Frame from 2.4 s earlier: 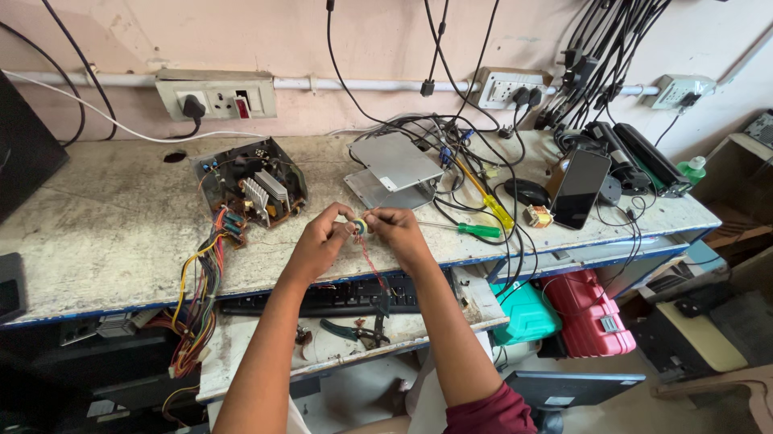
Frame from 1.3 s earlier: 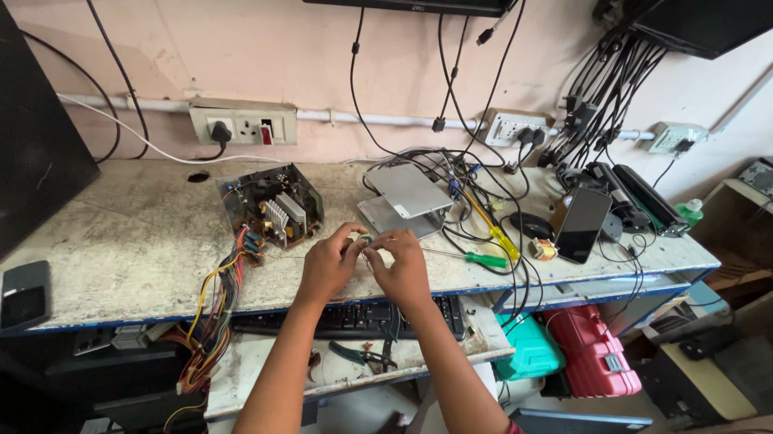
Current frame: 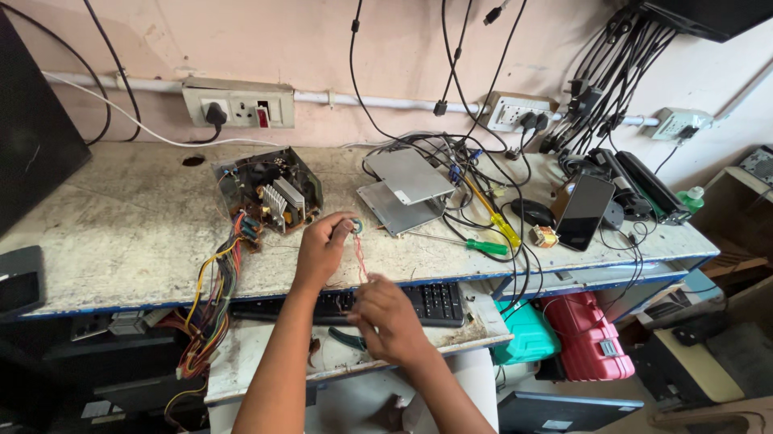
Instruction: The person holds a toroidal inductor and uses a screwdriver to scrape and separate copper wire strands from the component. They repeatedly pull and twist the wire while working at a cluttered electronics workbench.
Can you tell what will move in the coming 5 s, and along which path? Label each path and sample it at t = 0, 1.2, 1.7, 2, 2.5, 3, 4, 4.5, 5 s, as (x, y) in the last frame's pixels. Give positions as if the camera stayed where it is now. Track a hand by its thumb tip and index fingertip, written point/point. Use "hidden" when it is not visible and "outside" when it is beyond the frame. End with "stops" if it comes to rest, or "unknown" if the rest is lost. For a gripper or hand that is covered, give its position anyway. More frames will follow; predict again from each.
left hand: (352, 221)/(356, 217) (360, 232)/(361, 233) (368, 241)/(370, 222) (377, 249)/(374, 221) (364, 232)/(360, 212) (370, 237)/(365, 219) (370, 238)/(363, 218) (359, 246)/(366, 219) (339, 253)/(342, 251)
right hand: (350, 316)/(356, 311) (435, 278)/(376, 319) (365, 245)/(361, 252) (377, 243)/(375, 240) (370, 227)/(371, 223) (376, 230)/(372, 226) (373, 229)/(369, 227) (371, 242)/(369, 226) (358, 255)/(360, 231)

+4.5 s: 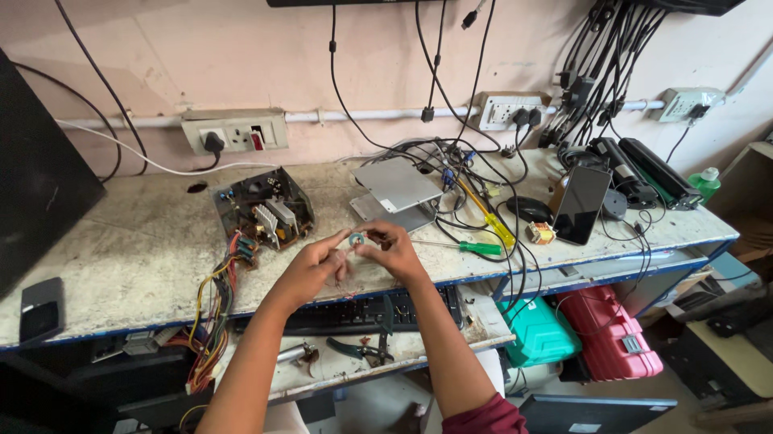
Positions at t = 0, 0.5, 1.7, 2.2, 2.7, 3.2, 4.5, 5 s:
toroidal inductor with copper wire: (356, 240) (343, 251) (358, 232) (362, 229) (360, 225) (355, 229) (347, 239) (353, 234)
left hand: (345, 255)/(352, 228) (329, 263)/(333, 261) (317, 265)/(329, 251) (330, 280)/(324, 242) (362, 305)/(357, 294) (354, 239)/(351, 217) (345, 246)/(346, 231) (334, 219)/(344, 224)
right hand: (357, 250)/(354, 235) (345, 264)/(345, 240) (356, 241)/(355, 231) (360, 234)/(357, 233) (356, 236)/(358, 233) (353, 243)/(352, 230) (361, 239)/(356, 239) (364, 237)/(358, 240)

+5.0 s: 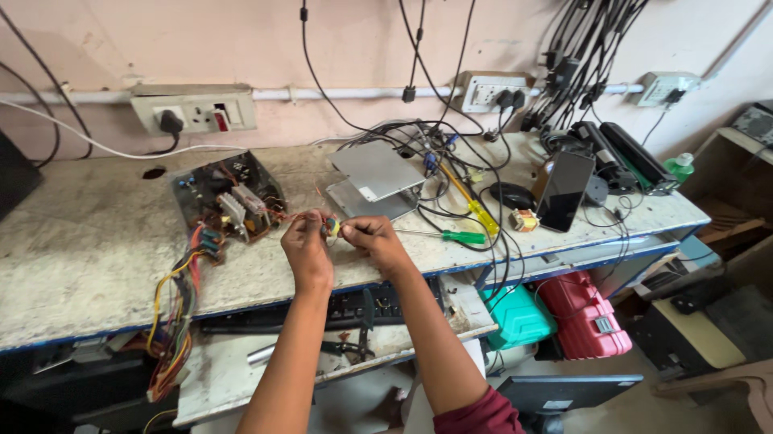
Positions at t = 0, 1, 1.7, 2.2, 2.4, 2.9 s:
toroidal inductor with copper wire: (333, 227) (344, 226) (330, 233) (309, 234) (310, 232) (323, 222)
left hand: (312, 211)/(323, 215) (345, 239)/(342, 213) (321, 219)/(329, 224) (297, 215)/(306, 220) (297, 212)/(308, 223) (310, 214)/(327, 215)
right hand: (345, 229)/(339, 232) (353, 222)/(353, 235) (340, 236)/(336, 233) (321, 250)/(324, 261) (318, 237)/(320, 256) (327, 226)/(325, 243)

